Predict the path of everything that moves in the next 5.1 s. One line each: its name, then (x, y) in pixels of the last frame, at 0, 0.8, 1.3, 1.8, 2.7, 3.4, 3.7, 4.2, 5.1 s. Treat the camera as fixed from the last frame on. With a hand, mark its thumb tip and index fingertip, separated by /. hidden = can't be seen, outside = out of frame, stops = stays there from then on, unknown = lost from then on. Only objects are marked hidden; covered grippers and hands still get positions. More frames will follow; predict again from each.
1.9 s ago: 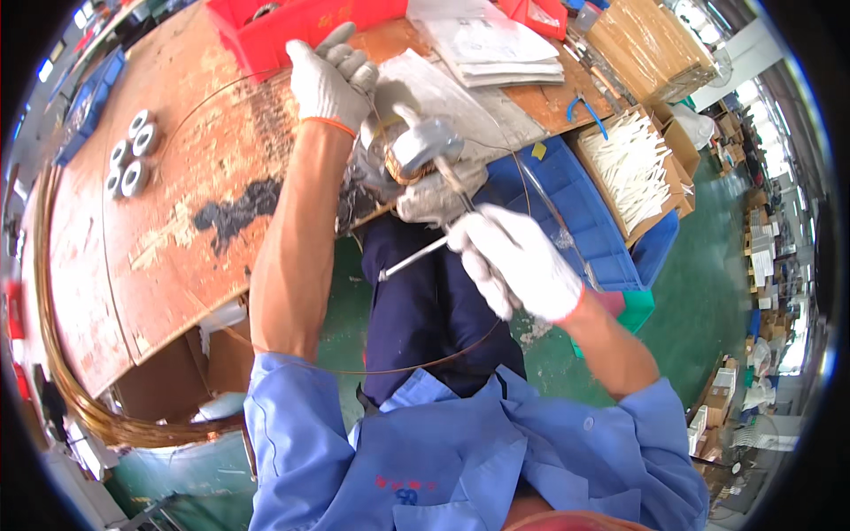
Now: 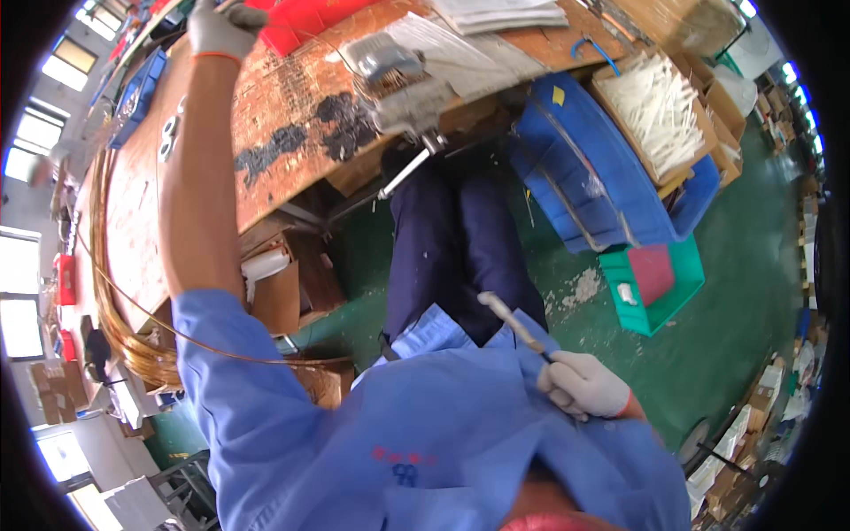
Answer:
metal hook tool wrapped in white tape: (515, 325) (416, 105) (460, 428) (436, 176) (449, 452) (505, 356) (466, 484) (425, 129) (406, 95)
long copper wire strand: (173, 329) (178, 204) (336, 268) (148, 254) (354, 56) (387, 231) (313, 224) (180, 214) outside
left hand: (204, 1)/outside outside (386, 88)/(332, 37) outside outside (353, 59)/(314, 32) outside outside/(331, 7) outside
right hand: (552, 371)/(552, 391) (438, 126)/(436, 157) (523, 465)/(518, 463) (459, 217)/(448, 251) (532, 443)/(523, 438) (548, 410)/(548, 430) (544, 456)/(534, 454) (458, 185)/(446, 227) (419, 119)/(401, 148)

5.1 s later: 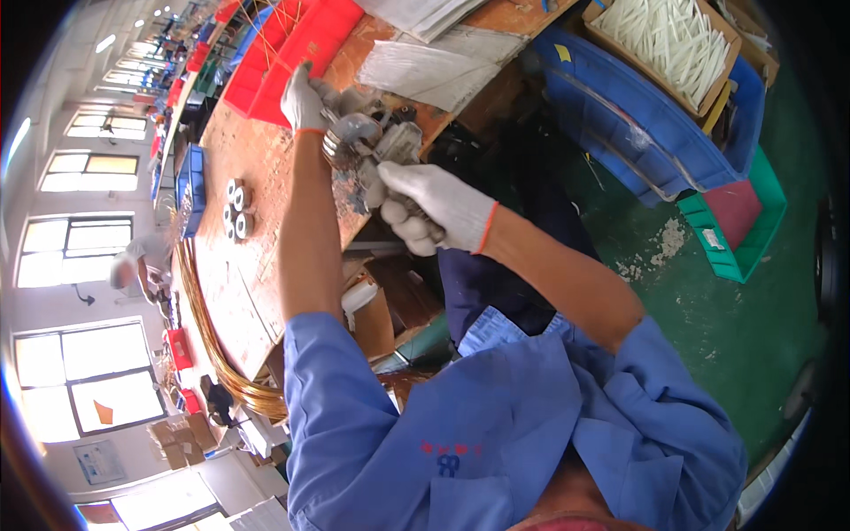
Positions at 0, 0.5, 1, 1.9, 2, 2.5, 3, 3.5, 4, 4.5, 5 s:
metal hook tool wrapped in white tape: (372, 155) (467, 262) (432, 223) (444, 234) (380, 186) (564, 337) (372, 158) (548, 303) (369, 202) (406, 211) (457, 238)
long copper wire strand: (266, 46) (411, 204) (315, 110) (264, 23) (321, 118) (499, 260) (523, 211) (541, 168) (496, 169) (449, 172) (401, 176)
left hand: (295, 65)/(313, 60) (265, 124)/(279, 104) (254, 45)/(294, 54) (286, 20)/(312, 41) (272, 56)/(301, 69) (461, 193)/(448, 156) (288, 81)/(306, 94) (476, 148)/(459, 137) (303, 91)/(299, 106) (276, 74)/(283, 89) (264, 58)/(276, 71)
right hand: (394, 170)/(388, 204) (525, 295)/(527, 333) (480, 247)/(477, 288) (491, 269)/(498, 307) (409, 228)/(419, 267) (594, 366)/(597, 389) (385, 195)/(388, 233) (580, 333)/(580, 363) (397, 253)/(391, 279) (435, 243)/(430, 279) (490, 293)/(488, 331)

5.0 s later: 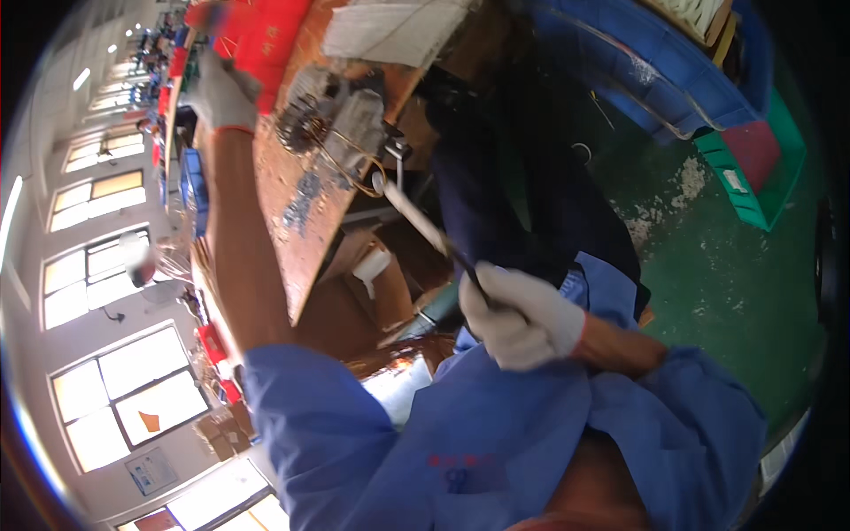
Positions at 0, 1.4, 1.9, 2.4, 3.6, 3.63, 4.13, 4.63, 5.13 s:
metal hook tool wrapped in white tape: (422, 223) (472, 133) (409, 141) (352, 229) outside outside outside (409, 69) (372, 118)
long copper wire strand: (348, 166) (325, 75) hidden hidden hidden hidden hidden hidden hidden
grey ring core: (230, 240) (230, 240) (230, 240) (230, 240) (233, 251) (235, 251) (258, 200) (283, 134) (286, 131)
metal vise handle: (398, 173) (398, 173) (409, 175) (330, 179) (330, 179) (330, 179) (359, 140) (335, 186) hidden
left hand: (187, 82)/(204, 90) outside (353, 124)/(305, 100) (317, 132)/(287, 120) (245, 236)/(239, 244) (247, 236)/(242, 244) (238, 190)/(270, 171) (260, 122)/(287, 116) (251, 132)/(283, 119)
right hand: (473, 278)/(474, 325) (476, 196)/(472, 206) (382, 200)/(388, 212) (363, 125)/(338, 130) (391, 17)/(392, 17) (389, 20)/(391, 20) (380, 24)/(391, 30) (361, 100)/(362, 102) (344, 178)/(330, 181)

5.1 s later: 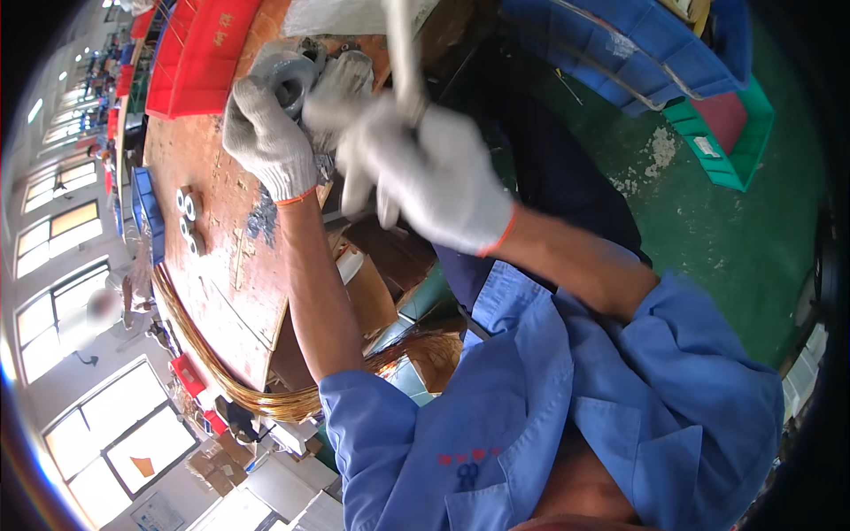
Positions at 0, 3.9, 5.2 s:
metal hook tool wrapped in white tape: (402, 60) outside (543, 152)
grey ring core: (283, 80) (279, 100) (279, 100)
left hand: (237, 83)/(272, 75) (267, 321)/(264, 311) (305, 414)/(314, 406)
right hand: (365, 127)/(338, 138) (532, 26)/(393, 55) (547, 192)/(550, 205)

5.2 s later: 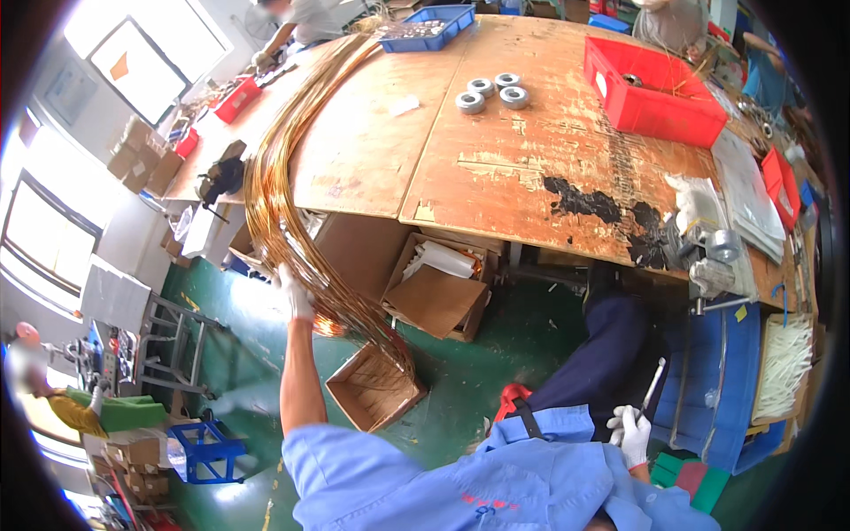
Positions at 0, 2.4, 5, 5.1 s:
metal hook tool wrapped in white tape: (652, 388) (674, 75) (746, 466) (731, 461)
long copper wire strand: (282, 265) (619, 11) (683, 436) (657, 456)
right hand: (628, 405)/(617, 412) (690, 134)/(691, 142) (741, 441)/(737, 433) (730, 437)/(726, 427)

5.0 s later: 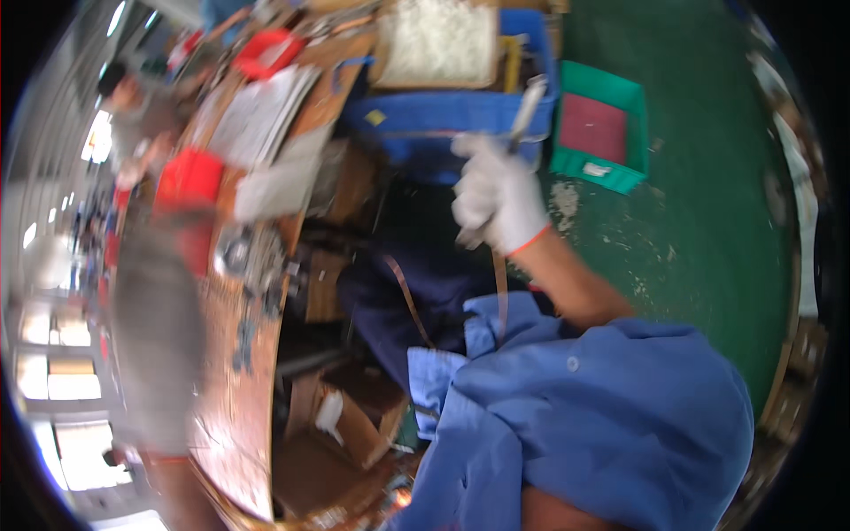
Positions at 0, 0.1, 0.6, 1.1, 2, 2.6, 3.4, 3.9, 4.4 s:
metal hook tool wrapped in white tape: (526, 113) (519, 141) (540, 115) (419, 256) (446, 260) (787, 224) (309, 213) (277, 216) (309, 330)
long copper wire strand: (409, 303) (482, 274) (451, 289) (347, 233) (340, 240) (396, 202) (404, 270) (404, 270) (333, 235)
left hand: (188, 254)/(205, 232) (387, 277)/(399, 274) (419, 385)/(416, 384) (341, 233)/(328, 215) (225, 289)/(214, 273) (225, 272)/(227, 260) (260, 253)/(242, 233) (266, 245)/(254, 231) (268, 239)/(255, 230)
right hand: (480, 139)/(467, 152) (474, 160)/(461, 170) (499, 131)/(479, 140) (399, 278)/(390, 286) (412, 297)/(420, 313) (760, 227)/(752, 231) (332, 223)/(326, 213) (300, 228)/(300, 211) (317, 286)/(315, 274)

